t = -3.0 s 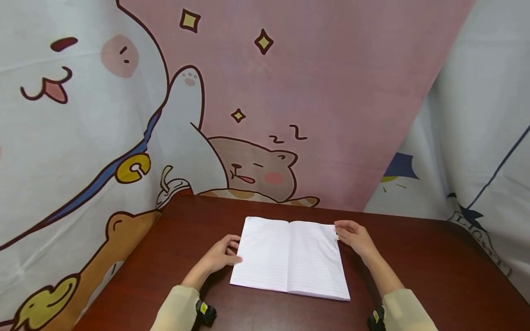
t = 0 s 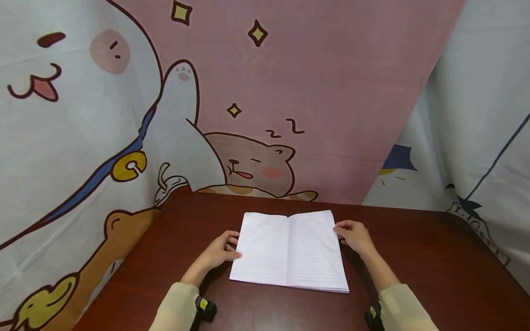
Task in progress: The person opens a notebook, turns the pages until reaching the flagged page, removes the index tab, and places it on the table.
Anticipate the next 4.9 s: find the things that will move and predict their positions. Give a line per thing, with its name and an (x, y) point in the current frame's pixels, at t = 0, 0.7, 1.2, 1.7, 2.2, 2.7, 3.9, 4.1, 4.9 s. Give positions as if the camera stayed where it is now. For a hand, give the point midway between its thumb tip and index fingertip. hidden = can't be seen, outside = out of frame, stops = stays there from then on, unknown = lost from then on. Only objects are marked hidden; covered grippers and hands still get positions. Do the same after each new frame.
right hand: (342, 229) (341, 228) (340, 228) (339, 225) (340, 226) (338, 226) (328, 218) (325, 217) (316, 213)

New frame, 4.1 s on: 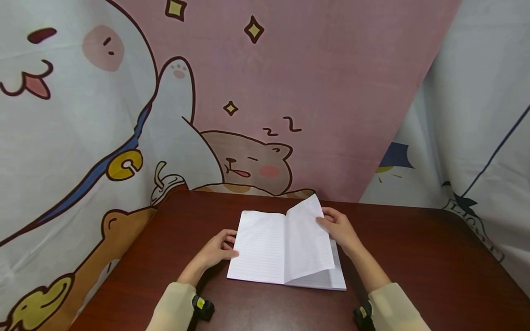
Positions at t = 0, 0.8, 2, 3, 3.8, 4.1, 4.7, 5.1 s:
right hand: (322, 215) (313, 211) (278, 234) (263, 246) (266, 239) (268, 237) (280, 228) (291, 222)

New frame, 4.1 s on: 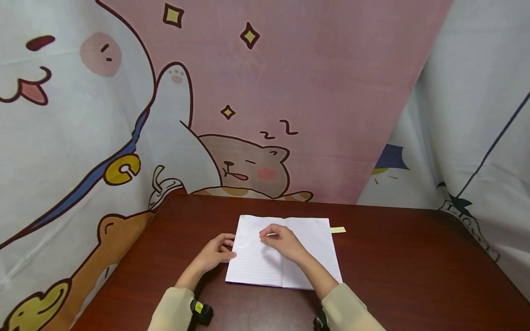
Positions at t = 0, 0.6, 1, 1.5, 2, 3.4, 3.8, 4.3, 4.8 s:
right hand: (266, 239) (278, 230) (289, 224) (305, 220) (321, 214) (339, 226) (340, 228) (341, 229) (339, 232)

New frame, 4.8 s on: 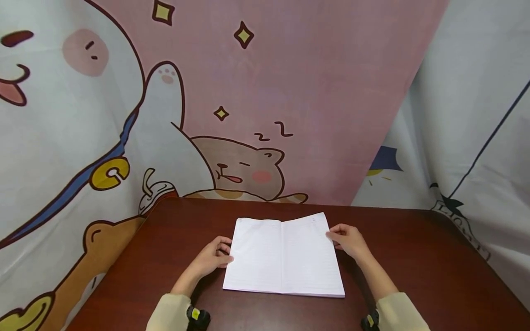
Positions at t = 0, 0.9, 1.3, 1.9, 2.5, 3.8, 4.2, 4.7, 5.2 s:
left hand: (238, 251) (238, 251) (238, 251) (238, 251) (238, 251) (238, 249) (239, 247) (240, 241) (240, 238)
right hand: (334, 235) (332, 223) (332, 221) (328, 221) (323, 218) (306, 217) (297, 221) (292, 227) (288, 236)

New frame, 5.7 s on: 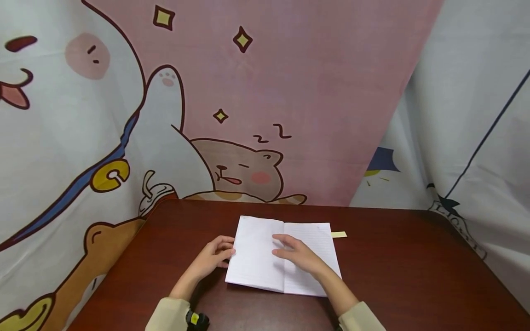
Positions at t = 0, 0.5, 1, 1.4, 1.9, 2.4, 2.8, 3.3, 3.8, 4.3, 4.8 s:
right hand: (279, 244) (277, 248) (281, 245) (281, 244) (286, 239) (294, 233) (307, 224) (324, 220) (333, 221) (335, 227) (339, 227)

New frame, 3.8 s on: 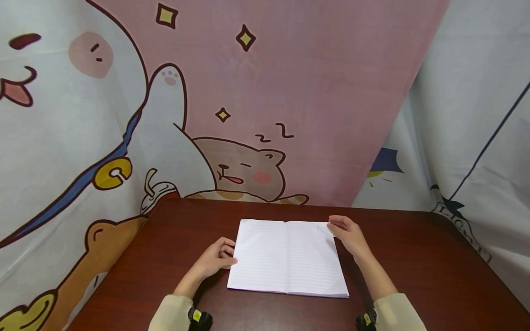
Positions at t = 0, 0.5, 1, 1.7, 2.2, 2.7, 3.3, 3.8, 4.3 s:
right hand: (335, 221) (337, 228) (340, 228) (339, 234) (339, 233) (336, 235) (338, 234) (336, 230) (333, 222)

